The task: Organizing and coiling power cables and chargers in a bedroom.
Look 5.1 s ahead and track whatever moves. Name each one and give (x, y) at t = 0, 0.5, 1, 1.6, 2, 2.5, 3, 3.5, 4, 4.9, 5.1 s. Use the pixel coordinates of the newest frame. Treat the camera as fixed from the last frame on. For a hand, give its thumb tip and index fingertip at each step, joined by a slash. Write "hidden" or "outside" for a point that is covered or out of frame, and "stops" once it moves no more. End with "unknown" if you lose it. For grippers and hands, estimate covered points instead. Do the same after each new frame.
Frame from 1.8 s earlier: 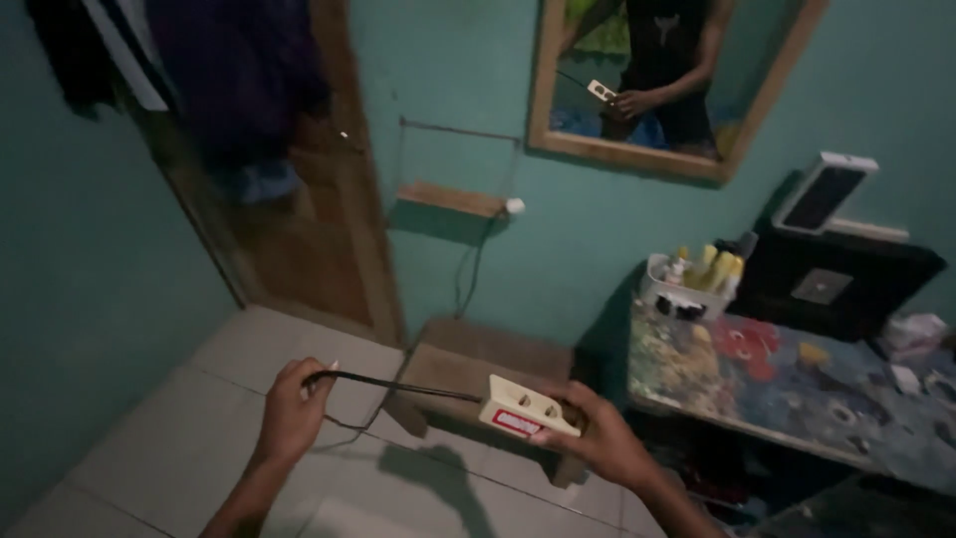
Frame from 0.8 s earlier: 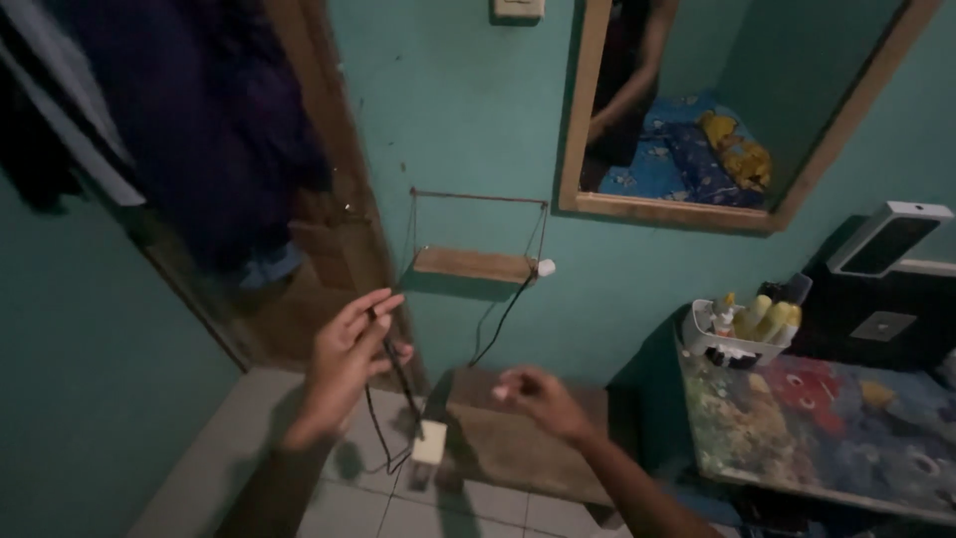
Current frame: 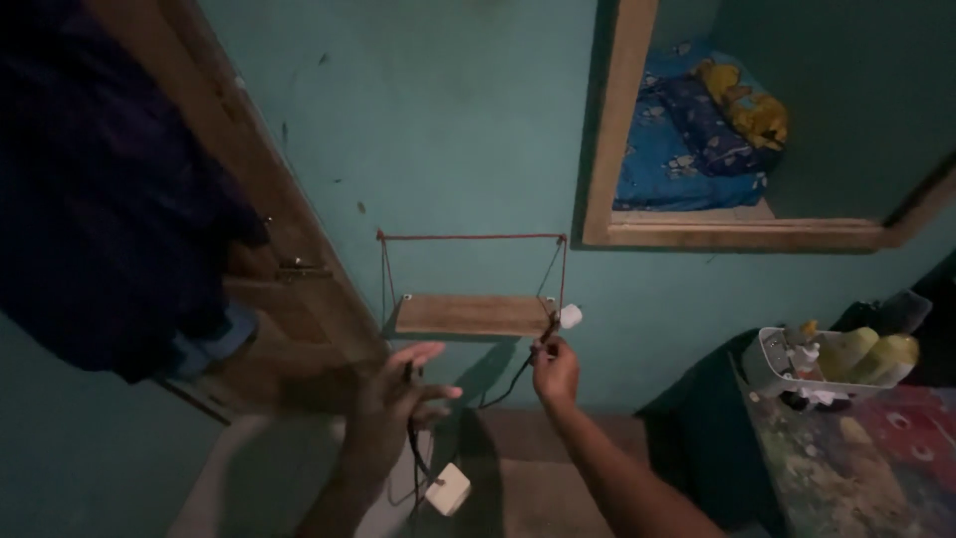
cream power strip with black cord and white plug: (441, 463) (446, 405) (348, 380) outside outside outside outside outside outside outside outside
left hand: (422, 378)/(432, 347) (406, 381)/(414, 370) (317, 370)/(326, 352) (60, 467)/(87, 426) outside outside outside outside outside outside outside
right hand: (534, 341)/(538, 345) (459, 334)/(457, 329) (361, 355)/(354, 358) outside/(241, 510) outside outside outside outside outside outside outside

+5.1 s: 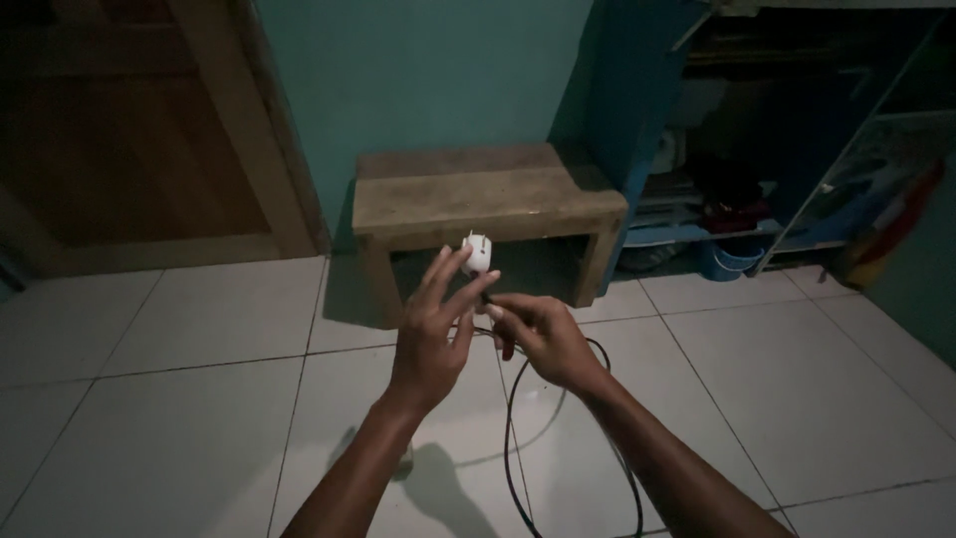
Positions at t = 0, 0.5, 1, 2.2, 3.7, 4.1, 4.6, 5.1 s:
cream power strip with black cord and white plug: (511, 398) (504, 398) (489, 342) (501, 365) (468, 365) (430, 337) (430, 344) (451, 343)
left hand: (468, 313)/(492, 274) (440, 287)/(445, 272) (324, 264)/(324, 254) (459, 333)/(464, 306) (455, 301)/(457, 334) (372, 248)/(401, 274) (270, 218)/(299, 251) (397, 274)/(379, 299)
right hand: (493, 312)/(480, 311) (495, 302)/(480, 309) (559, 309)/(547, 326) (548, 234)/(529, 220) (505, 271)/(506, 263) (449, 362)/(446, 372) (545, 371)/(559, 391) (555, 289)/(550, 306)

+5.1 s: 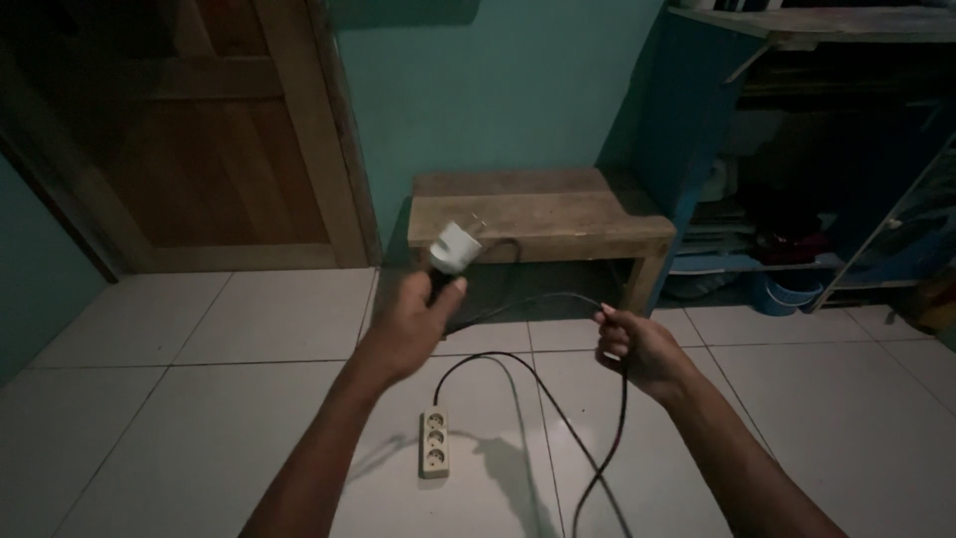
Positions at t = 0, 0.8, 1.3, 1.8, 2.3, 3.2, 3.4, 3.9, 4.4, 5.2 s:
cream power strip with black cord and white plug: (502, 354) (503, 353) (509, 355) (488, 388) (472, 389) (449, 379) (457, 382) (429, 371) (477, 375) (483, 379)
left hand: (458, 283)/(439, 306) (497, 311)/(475, 330) (472, 325)/(472, 327) (490, 319)/(504, 336) (479, 269)/(510, 294) (456, 243)/(468, 298) (474, 251)/(497, 295) (405, 226)/(432, 283) (416, 234)/(434, 248) (490, 264)/(472, 300)
right hand: (605, 309)/(600, 327) (570, 289)/(559, 278) (573, 359)/(553, 348) (560, 318)/(558, 303) (508, 328)/(519, 300) (508, 317)/(514, 321) (524, 301)/(530, 300) (508, 341)/(523, 341) (497, 381)/(483, 362) (494, 354)/(504, 344)

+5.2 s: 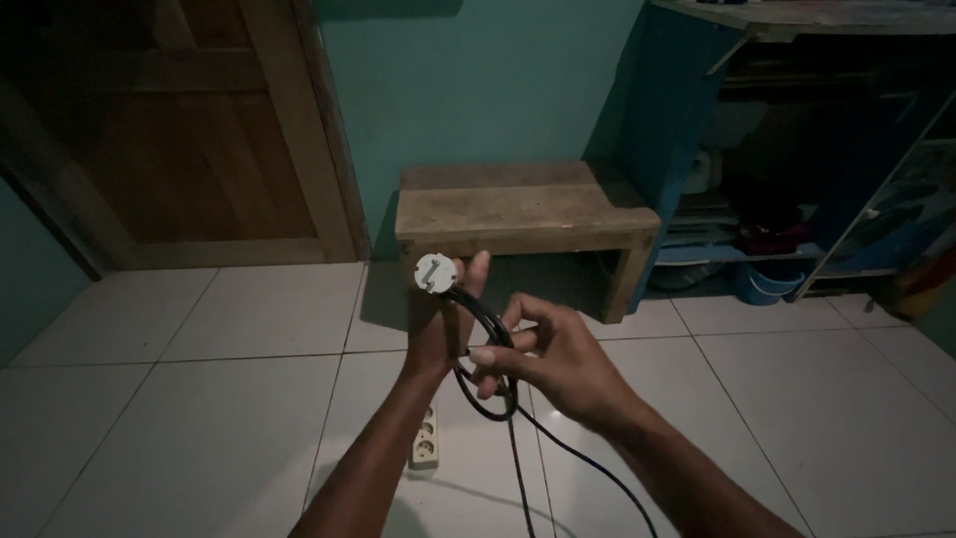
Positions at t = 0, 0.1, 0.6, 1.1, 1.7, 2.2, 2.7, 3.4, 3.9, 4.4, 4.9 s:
cream power strip with black cord and white plug: (475, 374) (476, 373) (413, 355) (393, 359) (445, 391) (462, 371) (467, 373) (432, 366) (375, 350) (431, 376) (454, 389)
left hand: (482, 259)/(464, 295) (466, 247)/(464, 288) (354, 201)/(393, 255) (310, 203)/(340, 257) (493, 269)/(479, 321) (532, 319)/(521, 312) (513, 275)/(525, 289) (437, 234)/(458, 275) (318, 211)/(353, 266) (425, 239)/(448, 243) (520, 276)/(511, 317)
right hand: (486, 348)/(495, 338) (486, 353)/(500, 345) (505, 393)/(499, 387) (572, 385)/(556, 381) (527, 360)/(524, 358) (523, 306)/(545, 297) (520, 303)/(546, 312) (524, 323)/(525, 326) (616, 325)/(611, 326) (566, 431)/(556, 429) (517, 391)/(511, 363)

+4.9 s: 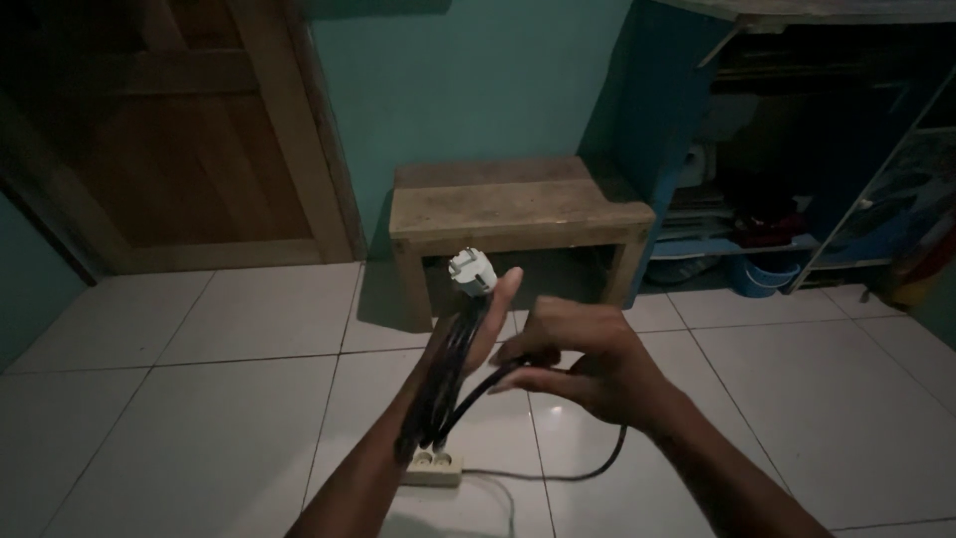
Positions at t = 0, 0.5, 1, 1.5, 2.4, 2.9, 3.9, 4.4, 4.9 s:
cream power strip with black cord and white plug: (448, 389) (466, 372) (470, 376) (432, 357) (361, 344) (438, 366) (467, 372) (449, 370) (391, 352)
left hand: (513, 273)/(505, 315) (521, 335)/(520, 322) (546, 346)/(547, 331) (489, 242)/(508, 291) (358, 207)/(385, 254) (485, 249)/(476, 275) (526, 371)/(531, 337) (503, 272)/(507, 309) (428, 219)/(444, 291)
right hand: (512, 389)/(505, 361) (516, 306)/(532, 291) (505, 309)/(518, 300) (507, 320)/(512, 311) (546, 386)/(542, 401) (531, 448)/(511, 444) (514, 316)/(527, 304) (524, 310)/(541, 271) (483, 450)/(472, 373)

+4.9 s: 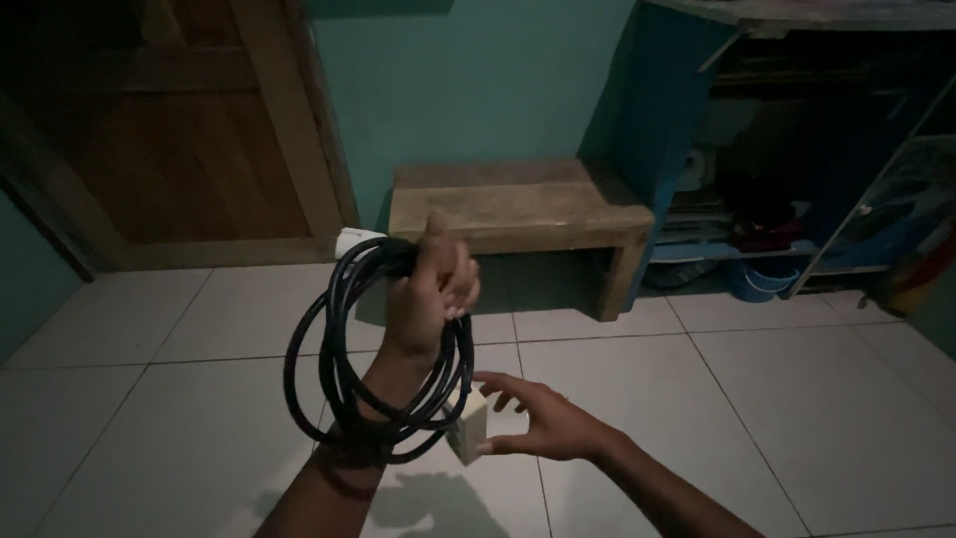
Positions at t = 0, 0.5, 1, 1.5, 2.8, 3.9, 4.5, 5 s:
cream power strip with black cord and white plug: (391, 353) (416, 357) (457, 355) (464, 379) (518, 371) (527, 326) (494, 243) (478, 329)
left hand: (428, 221)/(444, 292) (436, 229)/(456, 282) (489, 251)/(522, 264) (547, 289)/(576, 291) (514, 301)/(512, 293) (490, 281)/(498, 292) (393, 239)/(402, 260) (445, 260)/(450, 241)
right hand: (482, 451)/(472, 374) (499, 375)/(501, 351) (533, 297)/(500, 324) (537, 308)/(483, 333) (511, 362)/(494, 368) (572, 317)/(553, 293) (684, 283)/(641, 253) (580, 323)/(577, 283)

